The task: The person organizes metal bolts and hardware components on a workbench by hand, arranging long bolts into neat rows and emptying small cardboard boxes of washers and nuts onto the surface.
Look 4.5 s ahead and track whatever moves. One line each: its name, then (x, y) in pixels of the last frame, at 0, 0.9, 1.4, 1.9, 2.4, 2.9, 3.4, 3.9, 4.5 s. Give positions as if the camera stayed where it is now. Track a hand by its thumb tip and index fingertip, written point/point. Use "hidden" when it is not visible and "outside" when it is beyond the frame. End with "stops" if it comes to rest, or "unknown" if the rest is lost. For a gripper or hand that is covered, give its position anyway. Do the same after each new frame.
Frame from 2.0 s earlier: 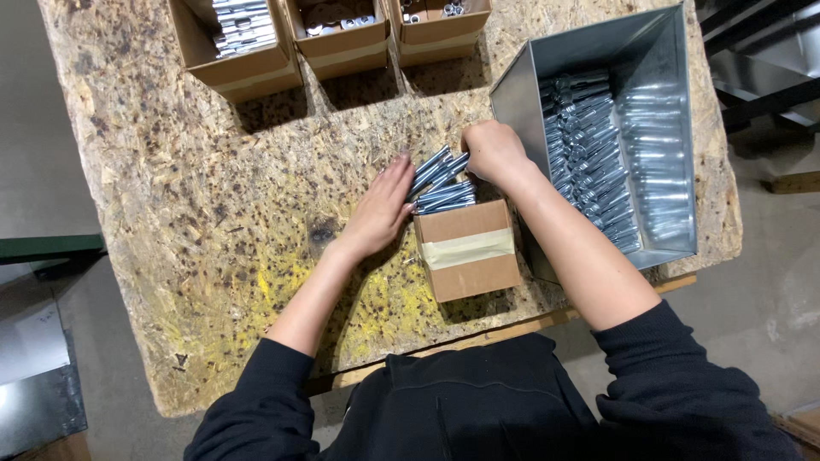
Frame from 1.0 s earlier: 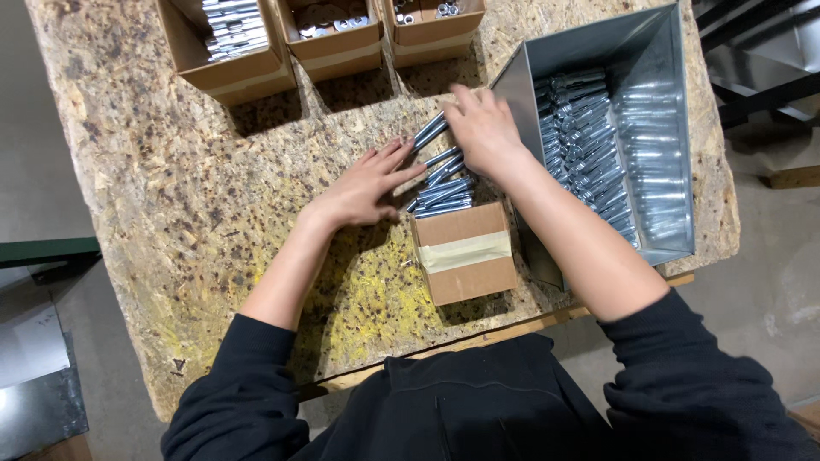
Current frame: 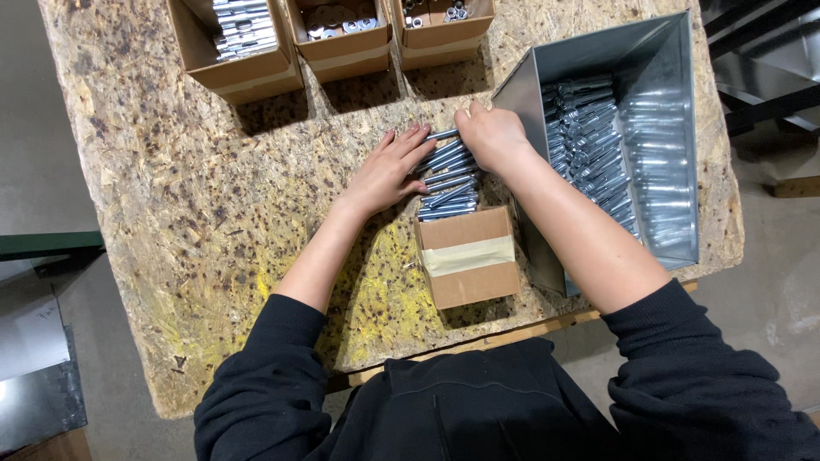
small taped cardboard box: (469, 256) (469, 256) (469, 256) (469, 256) (463, 256) (478, 262) (478, 261) (487, 268) (495, 304)
bunch of long steel bolts: (448, 177) (446, 173) (448, 171) (453, 168) (458, 168) (459, 169) (457, 170) (459, 173) (464, 186)
left hand: (429, 195)/(437, 142) (413, 186)/(414, 168) (425, 204)/(434, 184) (444, 186)/(446, 148) (466, 196)/(470, 149) (468, 208)/(480, 177) (469, 201)/(482, 175) (475, 196)/(483, 165) (462, 204)/(471, 176)
right hand: (482, 140)/(467, 123) (481, 143)/(467, 119) (485, 146)/(477, 129) (492, 159)/(473, 121) (495, 294)/(448, 226) (520, 300)/(464, 228) (521, 300)/(463, 222) (531, 311)/(469, 231) (540, 346)/(486, 272)

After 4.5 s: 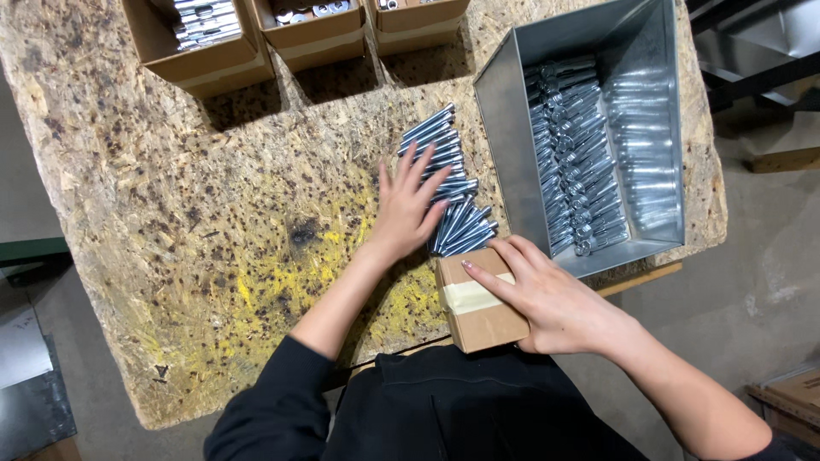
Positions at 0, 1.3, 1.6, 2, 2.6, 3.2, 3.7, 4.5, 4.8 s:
small taped cardboard box: (483, 298) (483, 315) stops
left hand: (446, 198)/(454, 169) (443, 237)/(437, 213) (445, 233)/(443, 210) (446, 217)/(454, 187) (445, 189)/(468, 162) (458, 176)/(467, 148) (427, 123)/(415, 83) (447, 221)/(447, 199) (448, 219)/(451, 201)
right hand: (529, 340)/(472, 268) (528, 349)/(475, 290) (527, 349)/(474, 289) (527, 351)/(476, 289) (527, 351)/(477, 288) (528, 350)/(475, 288) (531, 345)/(478, 290) stops

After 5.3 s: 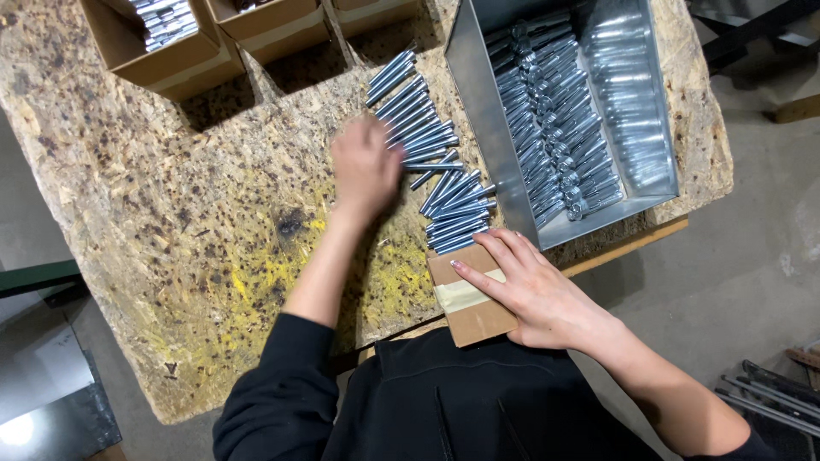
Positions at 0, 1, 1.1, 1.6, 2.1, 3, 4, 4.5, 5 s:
small taped cardboard box: (474, 295) (478, 296) (480, 300) (488, 309) (486, 310) (487, 309) (489, 308) (480, 284) (477, 282)
left hand: (405, 145)/(389, 125) (450, 218)/(471, 192) (455, 228)/(471, 196) (457, 223)/(459, 187) (439, 198)/(442, 170) (466, 237)/(478, 206) (441, 265)/(472, 251) (401, 265)/(414, 247) (421, 227)/(402, 192)
right hand: (521, 322)/(457, 265) (527, 316)/(459, 263) (530, 324)/(461, 270) (532, 330)/(469, 277) (534, 337)/(466, 280) (533, 335)/(466, 280) (539, 335)/(468, 281) (519, 324)/(465, 246) (506, 321)/(462, 273)

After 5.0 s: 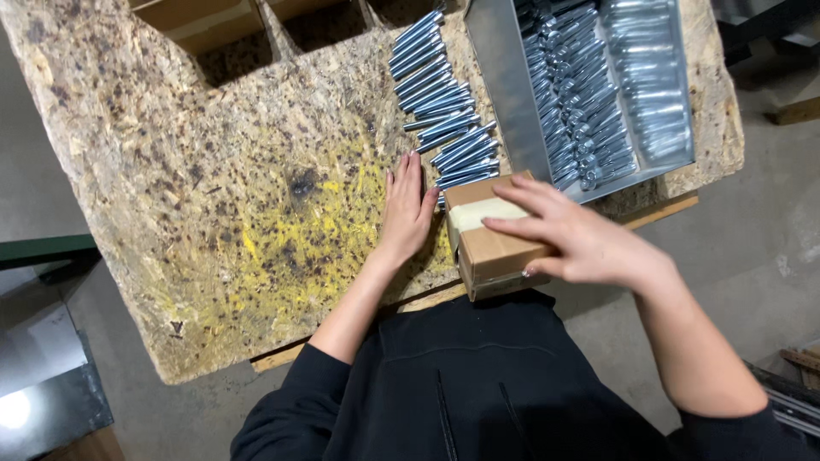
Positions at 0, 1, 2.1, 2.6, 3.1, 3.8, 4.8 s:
small taped cardboard box: (497, 236) (490, 226) (585, 192) (668, 150) (668, 150) (673, 163) (653, 166)
bunch of long steel bolts: (442, 109) (442, 109) (453, 137) stops
left hand: (438, 188)/(418, 155) (461, 285)/(433, 231) (495, 249)/(476, 205) (500, 251)/(501, 213) (501, 249)/(495, 210) (502, 240)/(493, 198) (499, 254)/(505, 220)
right hand: (524, 276)/(483, 226) (526, 268)/(489, 197) (615, 263)/(682, 139) (665, 253)/(707, 170) (667, 254)/(704, 176) (693, 266)/(736, 175) (675, 270)/(721, 169)

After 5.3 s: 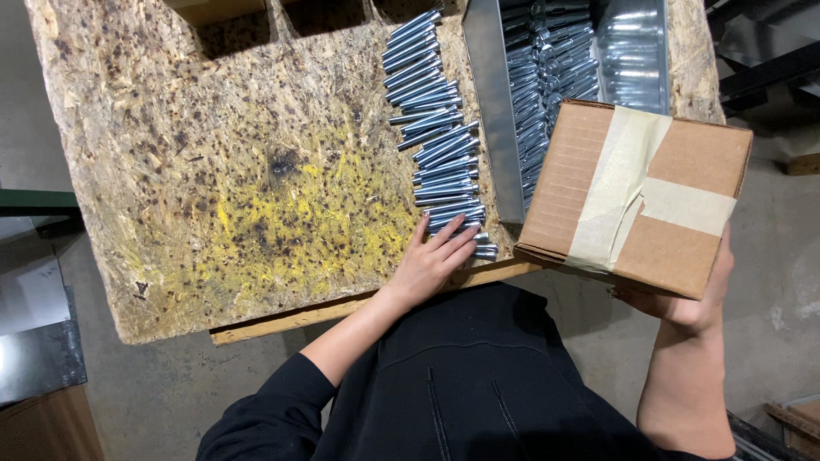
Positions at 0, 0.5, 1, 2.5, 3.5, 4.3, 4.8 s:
small taped cardboard box: (634, 197) (633, 195) (634, 199) (629, 195) (648, 190) (624, 210) (455, 189)
left hand: (457, 256)/(477, 242) (453, 253)/(479, 228) (478, 261)/(476, 213) (479, 252)/(472, 209) (458, 206)/(452, 198) (417, 72)/(414, 74) (355, 188)/(367, 165)
right hand: (647, 303)/(700, 213) (697, 236)/(699, 211) (652, 303)/(700, 207) (646, 294)/(695, 200) (725, 211)/(703, 200) (620, 303)/(687, 210) (488, 262)/(539, 139)

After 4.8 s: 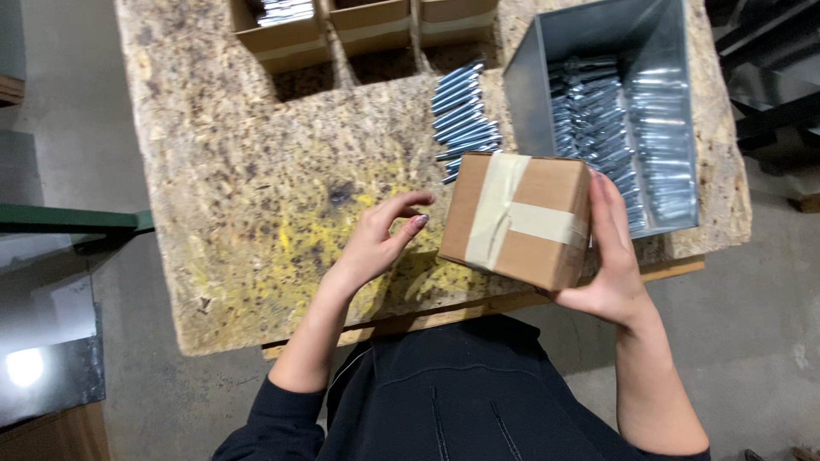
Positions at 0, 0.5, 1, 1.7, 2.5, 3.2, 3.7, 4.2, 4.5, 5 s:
small taped cardboard box: (518, 222) (405, 210) (308, 173) (188, 32) stops
open cardboard box of metal sleeves: (282, 23) (282, 23) (282, 23) (282, 23) outside (343, 146) (384, 226) (390, 229) (395, 243) (411, 266)
left hand: (424, 218)/(432, 198) (346, 198)/(358, 181) (297, 202)/(288, 185) (200, 68)/(205, 62) (293, 38)/(280, 35) (351, 190)/(334, 184) (395, 270)/(381, 260) (408, 272)/(393, 266) (411, 283)/(397, 276) (422, 313)/(411, 307)
right hand: (541, 286)/(593, 182) (437, 263)/(406, 199) (371, 255)/(386, 194) (409, 243)/(411, 209) (426, 280)/(423, 264) (430, 290)/(426, 274) (509, 282)/(533, 265) (510, 274)/(531, 256) (461, 305)/(480, 274) (433, 316)/(423, 300)

